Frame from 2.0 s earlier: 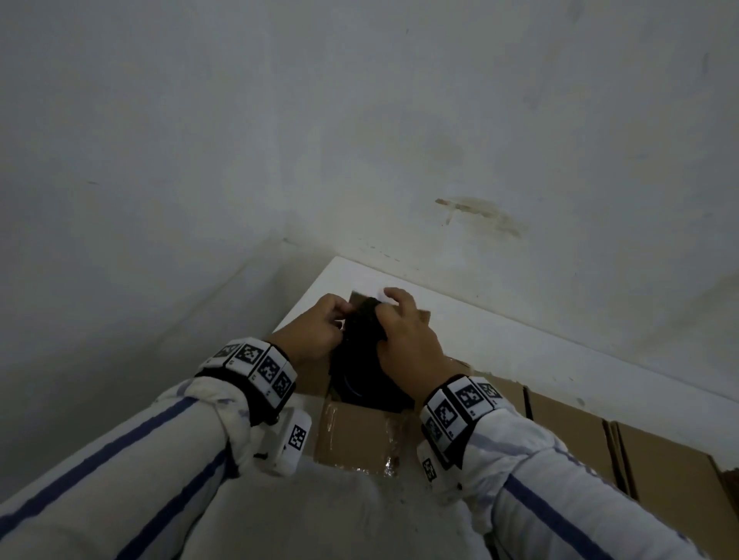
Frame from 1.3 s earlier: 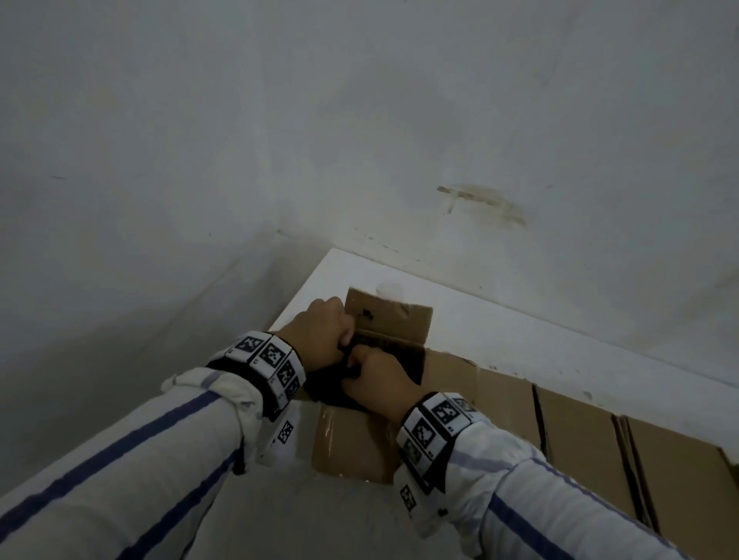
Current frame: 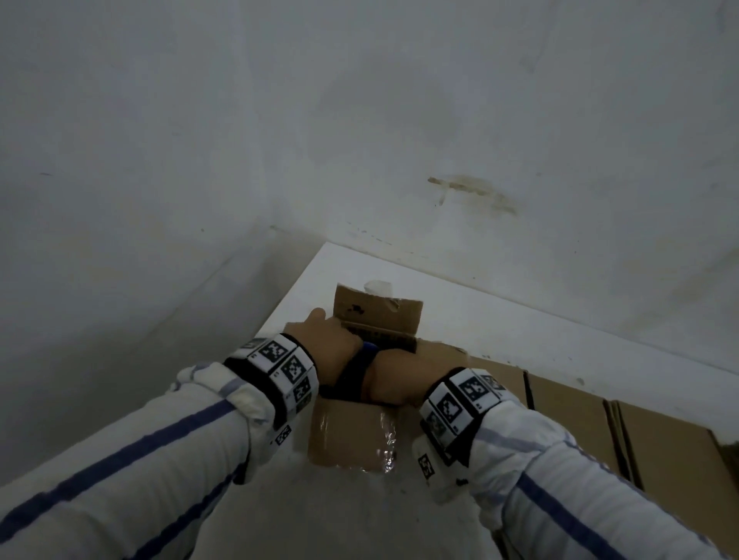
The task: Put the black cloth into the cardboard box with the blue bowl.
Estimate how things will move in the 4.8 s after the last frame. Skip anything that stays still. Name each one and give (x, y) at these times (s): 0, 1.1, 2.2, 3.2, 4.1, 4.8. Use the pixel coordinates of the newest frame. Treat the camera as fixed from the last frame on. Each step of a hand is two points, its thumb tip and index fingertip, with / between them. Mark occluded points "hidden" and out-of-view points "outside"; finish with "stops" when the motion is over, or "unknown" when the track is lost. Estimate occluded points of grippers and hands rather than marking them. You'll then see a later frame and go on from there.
crumpled black cloth: (352, 375) (306, 369) (306, 369) (306, 369) hidden hidden
black textured cloth: hidden outside outside outside (394, 372) (344, 372)
left hand: (336, 373)/(343, 362) (655, 408)/(653, 413) outside outside/(736, 365) (360, 336)/(366, 318) (321, 344)/(337, 323)
right hand: (395, 367)/(390, 393) (687, 411)/(656, 406) outside outside (380, 359)/(362, 287) (347, 358)/(347, 354)

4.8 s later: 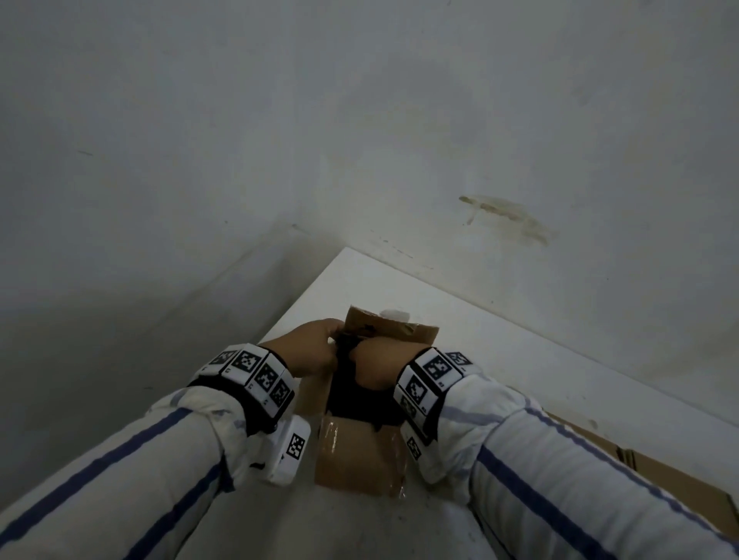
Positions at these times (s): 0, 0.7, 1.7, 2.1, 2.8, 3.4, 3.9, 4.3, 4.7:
black textured cloth: (360, 390) (358, 392) (370, 386) (371, 390) (389, 385) (387, 383) (409, 423) (410, 400) hidden
left hand: (335, 353)/(352, 333) (322, 361)/(349, 332) (341, 349)/(344, 324) (359, 373)/(354, 349) (366, 362)/(362, 341) (363, 395)/(354, 364) (430, 379)/(426, 368) (649, 472)/(645, 455) outside
right hand: (359, 371)/(359, 366) (357, 379)/(346, 367) (361, 355)/(346, 349) (378, 404)/(369, 383) (416, 367)/(408, 367) (413, 383)/(405, 382) (481, 373)/(459, 361) (688, 483)/(653, 463) outside

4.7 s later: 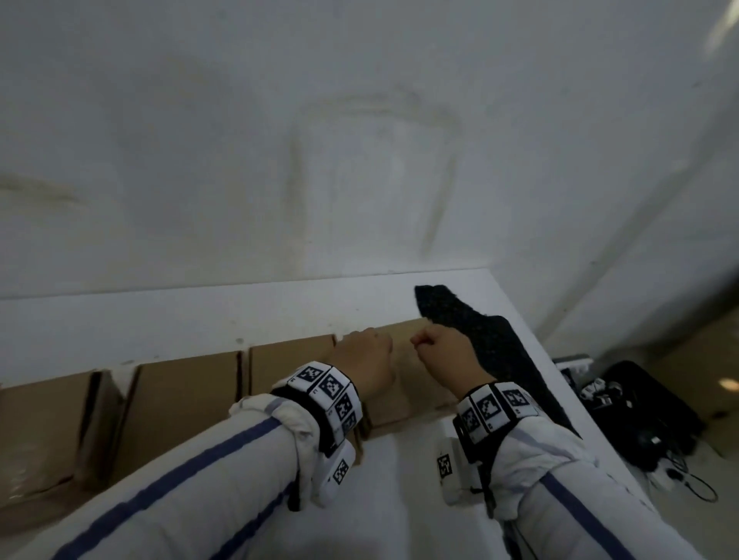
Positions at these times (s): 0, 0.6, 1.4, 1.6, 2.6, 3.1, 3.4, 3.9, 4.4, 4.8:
black textured cloth: (497, 352) (495, 360) (462, 387) (410, 353) outside outside outside outside outside outside
left hand: (386, 358)/(386, 349) (419, 351)/(420, 343) (434, 314)/(434, 328) (375, 295)/(385, 303) outside outside outside outside outside outside
right hand: (423, 345)/(409, 343) (461, 379)/(462, 377) (444, 336)/(437, 329) (438, 320)/(446, 301) outside outside outside outside outside outside

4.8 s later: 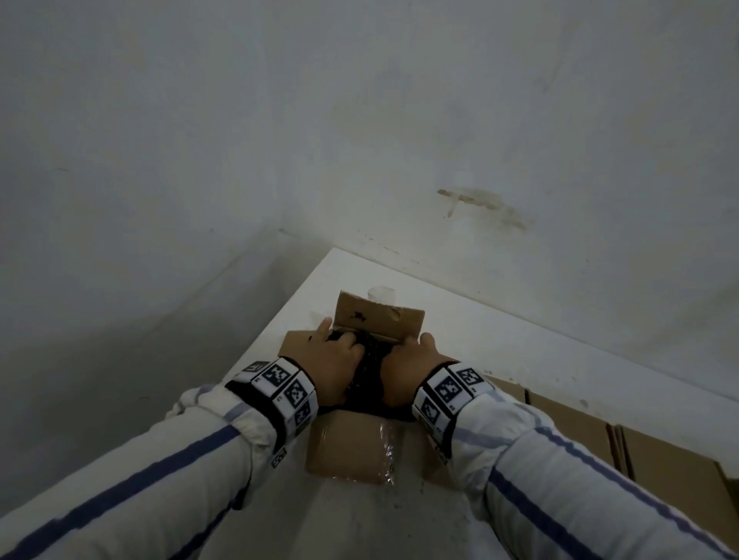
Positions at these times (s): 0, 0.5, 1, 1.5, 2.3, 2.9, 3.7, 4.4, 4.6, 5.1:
black textured cloth: (366, 373) (365, 374) (366, 375) (360, 381) (367, 374) (344, 356) stops
smooth black cloth sheet: outside outside outside outside outside outside outside outside outside (557, 438)
left hand: (347, 391)/(357, 346) (331, 380)/(345, 339) (335, 377)/(342, 352) (338, 391)/(353, 339) (350, 404)/(355, 341) (576, 418)/(561, 407) outside outside outside (571, 375)/(532, 352)
right hand: (384, 386)/(393, 382) (402, 400)/(404, 376) (385, 390)/(387, 372) (373, 378)/(364, 354) (391, 392)/(390, 371) (608, 425)/(590, 421) outside outside outside (666, 423)/(674, 398)

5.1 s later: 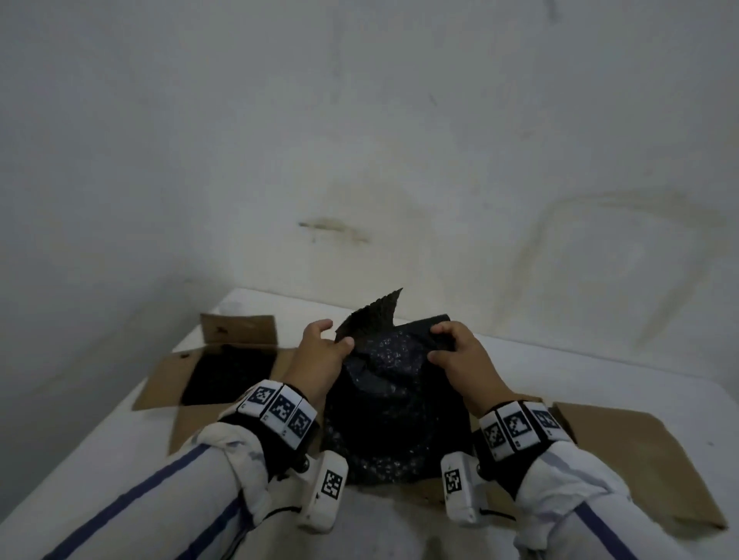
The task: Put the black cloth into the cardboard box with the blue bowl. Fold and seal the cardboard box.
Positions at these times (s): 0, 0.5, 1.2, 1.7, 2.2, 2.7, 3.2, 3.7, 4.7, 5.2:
smooth black cloth sheet: (393, 398) (206, 390) (212, 368) (194, 363) (183, 357) (202, 364) (199, 360) (203, 366) (212, 363) (212, 363)
left hand: (355, 333)/(337, 325) (247, 329)/(256, 304) (203, 353)/(196, 361) (207, 364)/(202, 343) (208, 389)/(219, 357) (204, 388)/(226, 360) (199, 391)/(218, 362) (209, 392)/(227, 358) (173, 343)/(173, 337) (212, 355)/(222, 346)
right hand: (431, 356)/(428, 335) (269, 366)/(278, 322) (274, 342)/(264, 337) (268, 349)/(275, 340) (226, 372)/(231, 337) (250, 382)/(259, 367) (246, 401)/(256, 366) (244, 388)/(251, 363) (277, 362)/(287, 348) (250, 337)/(261, 318)

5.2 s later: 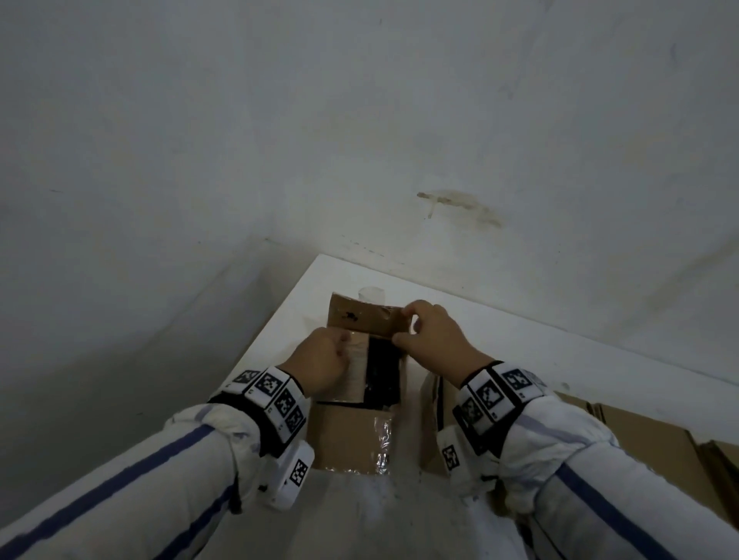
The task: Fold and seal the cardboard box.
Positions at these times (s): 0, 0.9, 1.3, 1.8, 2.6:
left hand: (343, 348)/(346, 335) (345, 387)/(333, 361) (345, 387)/(336, 333) (347, 372)/(356, 323) (366, 368)/(358, 335)
right hand: (395, 336)/(400, 312) (398, 346)/(384, 345) (372, 321)/(381, 300) (373, 370)/(372, 373) (359, 373)/(377, 337)

